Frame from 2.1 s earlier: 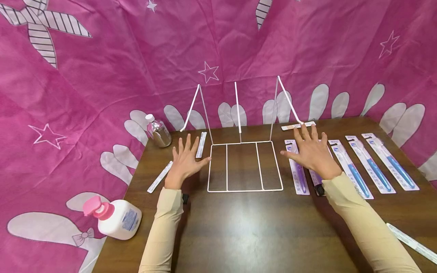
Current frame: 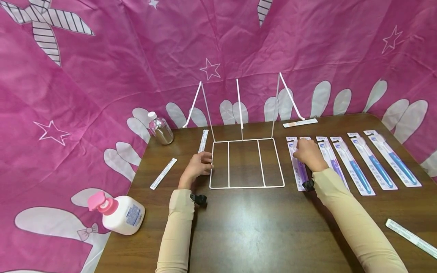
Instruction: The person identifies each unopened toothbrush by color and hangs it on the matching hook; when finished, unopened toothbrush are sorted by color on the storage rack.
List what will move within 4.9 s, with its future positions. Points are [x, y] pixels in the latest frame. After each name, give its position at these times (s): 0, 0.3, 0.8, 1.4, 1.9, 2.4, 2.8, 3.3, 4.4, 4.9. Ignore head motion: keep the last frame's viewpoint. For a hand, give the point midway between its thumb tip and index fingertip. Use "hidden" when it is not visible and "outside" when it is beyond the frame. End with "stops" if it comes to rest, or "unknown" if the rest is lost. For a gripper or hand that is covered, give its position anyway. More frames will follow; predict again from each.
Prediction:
packaged purple toothbrush: [298, 164] [298, 164] [298, 164] [298, 163] [301, 161] [300, 156] [300, 155] [312, 158] [276, 154] [254, 156]
right hand: [297, 153] [298, 155] [297, 156] [295, 147] [299, 142] [301, 136] [302, 135] [316, 137] [279, 139] [254, 143]

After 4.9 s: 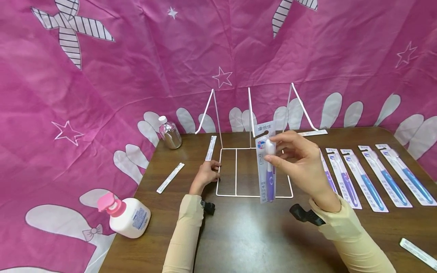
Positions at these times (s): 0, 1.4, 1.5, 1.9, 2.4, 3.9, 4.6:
packaged purple toothbrush: [266, 163] [256, 143] [257, 140] [254, 128] [250, 119] [249, 112] [249, 112]
right hand: [267, 150] [257, 130] [256, 127] [251, 114] [248, 103] [260, 120] [289, 141]

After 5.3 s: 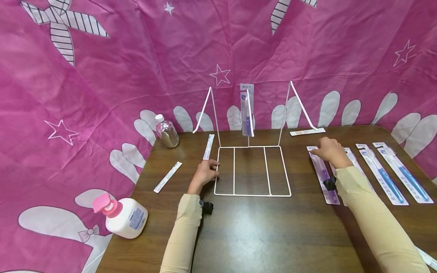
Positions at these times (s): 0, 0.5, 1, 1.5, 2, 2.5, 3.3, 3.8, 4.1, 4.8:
packaged purple toothbrush: [324, 175] [324, 175] [325, 176] [327, 175] [331, 172] [337, 164] [328, 168] [285, 170] [267, 169] [256, 162]
right hand: [314, 152] [318, 153] [320, 153] [320, 153] [326, 150] [341, 144] [336, 149] [287, 152] [265, 153] [252, 147]

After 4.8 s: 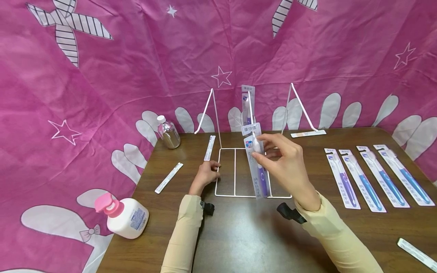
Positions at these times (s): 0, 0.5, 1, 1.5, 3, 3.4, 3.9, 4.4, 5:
packaged purple toothbrush: [257, 162] [253, 147] [248, 129] [248, 123] [248, 117] stops
right hand: [253, 147] [251, 132] [248, 115] [248, 107] [264, 129] [282, 139] [314, 143] [332, 152] [338, 159]

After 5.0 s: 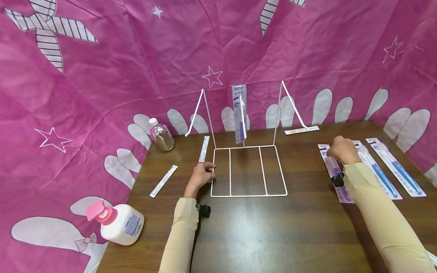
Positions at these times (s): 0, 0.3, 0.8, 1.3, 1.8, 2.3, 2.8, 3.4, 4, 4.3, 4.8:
packaged purple toothbrush: [335, 172] [334, 172] [337, 172] [335, 165] [336, 156] [332, 155] [308, 160] [263, 165] [251, 165] [249, 161] [247, 149]
right hand: [331, 155] [331, 154] [332, 153] [333, 144] [335, 135] [341, 132] [316, 141] [260, 149] [246, 151] [245, 147] [243, 136]

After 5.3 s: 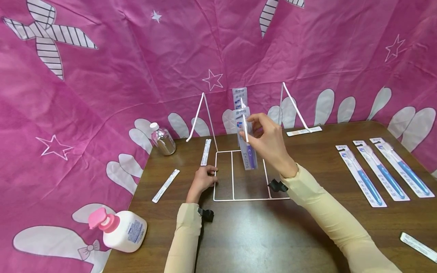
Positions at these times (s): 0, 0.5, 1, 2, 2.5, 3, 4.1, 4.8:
packaged purple toothbrush: [247, 140] [245, 129] [245, 128] [242, 124] stops
packaged blue toothbrush: [361, 176] [361, 176] [361, 176] [361, 176] [361, 176] [361, 176] [361, 176] [366, 169]
right hand: [243, 128] [243, 117] [242, 115] [265, 131] [297, 142] [331, 144] [352, 153] [355, 148]

